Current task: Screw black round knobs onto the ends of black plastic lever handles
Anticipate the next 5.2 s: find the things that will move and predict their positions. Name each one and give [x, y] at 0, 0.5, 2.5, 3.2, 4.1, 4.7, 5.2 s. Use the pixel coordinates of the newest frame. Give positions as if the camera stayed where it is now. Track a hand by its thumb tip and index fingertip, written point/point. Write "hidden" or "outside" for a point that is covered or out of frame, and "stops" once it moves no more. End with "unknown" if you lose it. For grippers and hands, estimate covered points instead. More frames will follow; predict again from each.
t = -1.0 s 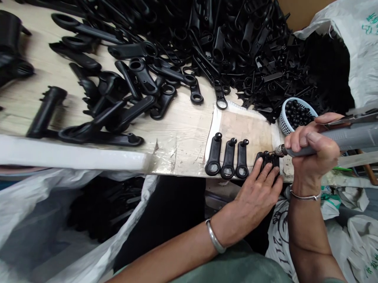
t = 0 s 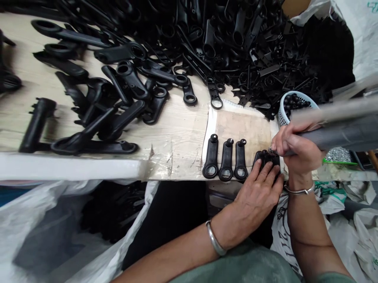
grey electric screwdriver: [334, 135] outside [334, 170] [334, 170] [339, 154] [333, 147] [327, 142]
black lever handle with knob: [211, 156] [211, 156] [217, 145] [228, 154] [234, 159] stops
black lever handle with knob: [227, 160] [227, 160] [230, 150] [238, 157] [245, 159] stops
black lever handle with knob: [240, 160] [240, 160] [240, 155] [250, 156] [256, 160] stops
left hand: [275, 189]/[283, 173] [277, 189]/[282, 177] [242, 184]/[250, 167] [255, 180]/[259, 168] [261, 185]/[264, 171] stops
right hand: [289, 134]/[296, 129] [361, 143]/outside [335, 155]/[358, 138] [332, 157]/[355, 145] [315, 136]/[336, 132] [301, 129]/[319, 124] [291, 124]/[311, 120]

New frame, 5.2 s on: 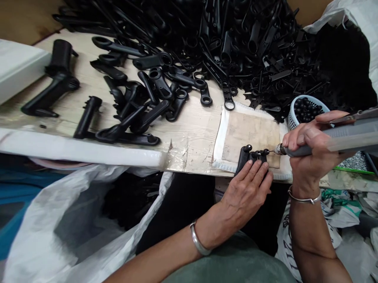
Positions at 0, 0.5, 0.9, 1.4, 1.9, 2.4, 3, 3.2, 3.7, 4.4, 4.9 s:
grey electric screwdriver: [337, 141] [327, 134] [346, 129] [345, 147] [330, 142] [318, 132] [335, 121] [342, 139] [320, 135] [309, 123] [306, 119]
right hand: [300, 123]/[320, 120] [317, 123]/[290, 135] [294, 129]/[308, 117] [304, 135]/[324, 123] [294, 134]/[313, 121] [278, 127]/[291, 129] [272, 130]/[282, 118] [284, 135]/[297, 121] [290, 116]/[309, 107] [276, 116]/[292, 104] [268, 120]/[286, 106]

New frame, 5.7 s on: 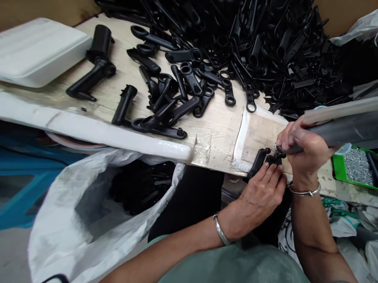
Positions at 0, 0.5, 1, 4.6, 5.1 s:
grey electric screwdriver: [334, 132] [331, 134] outside hidden hidden
left hand: [280, 188]/[285, 174] [279, 187]/[286, 174] [282, 189]/[284, 174] [172, 80]/[188, 86] unknown
right hand: [293, 119]/[298, 141] [289, 132]/[293, 133] [362, 151]/outside [280, 151]/[274, 146] [292, 152]/[287, 146]

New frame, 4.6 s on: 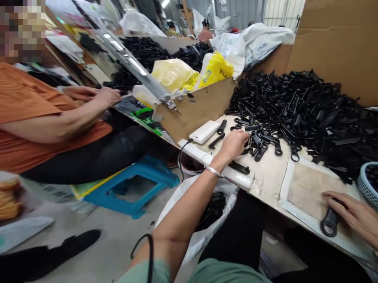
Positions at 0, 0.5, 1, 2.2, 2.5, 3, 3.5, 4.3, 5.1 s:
black lever handle: [332, 217] [330, 217] hidden [364, 230] [356, 218] stops
black lever handle: hidden hidden hidden [322, 224] [318, 219] [318, 215] [319, 212] stops
black lever handle: hidden hidden hidden hidden hidden hidden [277, 151] [301, 205] [302, 205]
black lever handle: [239, 167] [239, 167] [239, 167] [239, 167] [239, 167] [242, 168] [247, 157] [286, 198] [292, 197]
right hand: [328, 199]/[321, 194] [341, 201]/[336, 195] [275, 154]/[276, 151] [352, 246]/[353, 228] [337, 242]/[336, 224] [282, 180]/[281, 175] [290, 157]/[288, 160] [313, 194]/[306, 193] outside

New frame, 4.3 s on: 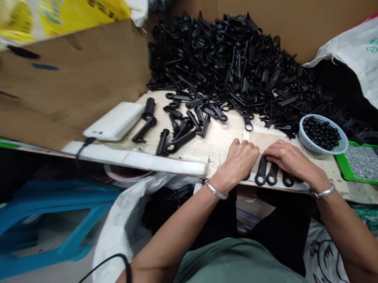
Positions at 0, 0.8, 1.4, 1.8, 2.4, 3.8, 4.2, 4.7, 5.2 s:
black lever handle: [272, 172] [272, 172] [272, 172] [272, 172] hidden [281, 169] stops
black lever handle: hidden hidden [259, 155] [235, 157] [245, 164] [244, 167] stops
left hand: [252, 153]/[253, 157] [226, 121]/[228, 125] [246, 171]/[248, 169] [235, 172]/[240, 162] [245, 183]/[250, 174] [281, 191]/[288, 184] [287, 186]/[292, 179] [285, 185]/[295, 183] [287, 189]/[295, 184]
right hand: [268, 158]/[263, 159] [317, 177]/[312, 172] [269, 154]/[266, 137] [261, 148]/[257, 138] [258, 153]/[252, 153] [302, 181]/[295, 172] [322, 172]/[312, 165] [312, 134]/[311, 128] [307, 135]/[306, 135]

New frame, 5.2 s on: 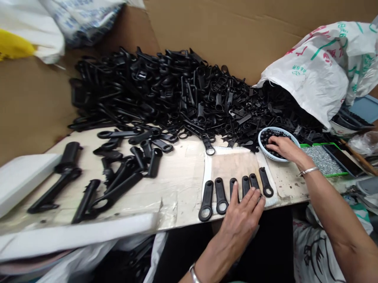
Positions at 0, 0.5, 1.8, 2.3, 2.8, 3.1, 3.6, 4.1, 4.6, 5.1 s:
handful of black round knobs: [270, 144] [236, 154] [235, 163] stops
black round knob: hidden hidden [259, 168] [271, 169] [264, 167] [263, 167] [263, 167] [264, 167] [262, 167] [261, 168]
left hand: [257, 208]/[264, 199] [257, 210]/[264, 200] [254, 207]/[263, 198] [265, 200]/[271, 192] [266, 201]/[271, 193] [266, 202]/[271, 194] [265, 204]/[272, 194] [265, 203]/[272, 194] [266, 201]/[271, 196] [266, 202]/[271, 198]
right hand: [267, 145]/[267, 145] [232, 158]/[235, 159] [260, 171]/[255, 166] [269, 172]/[267, 167] [263, 169]/[261, 167] [262, 169]/[259, 166] [262, 169]/[260, 168] [265, 168]/[261, 166] [263, 169]/[258, 168] [263, 170]/[261, 171]

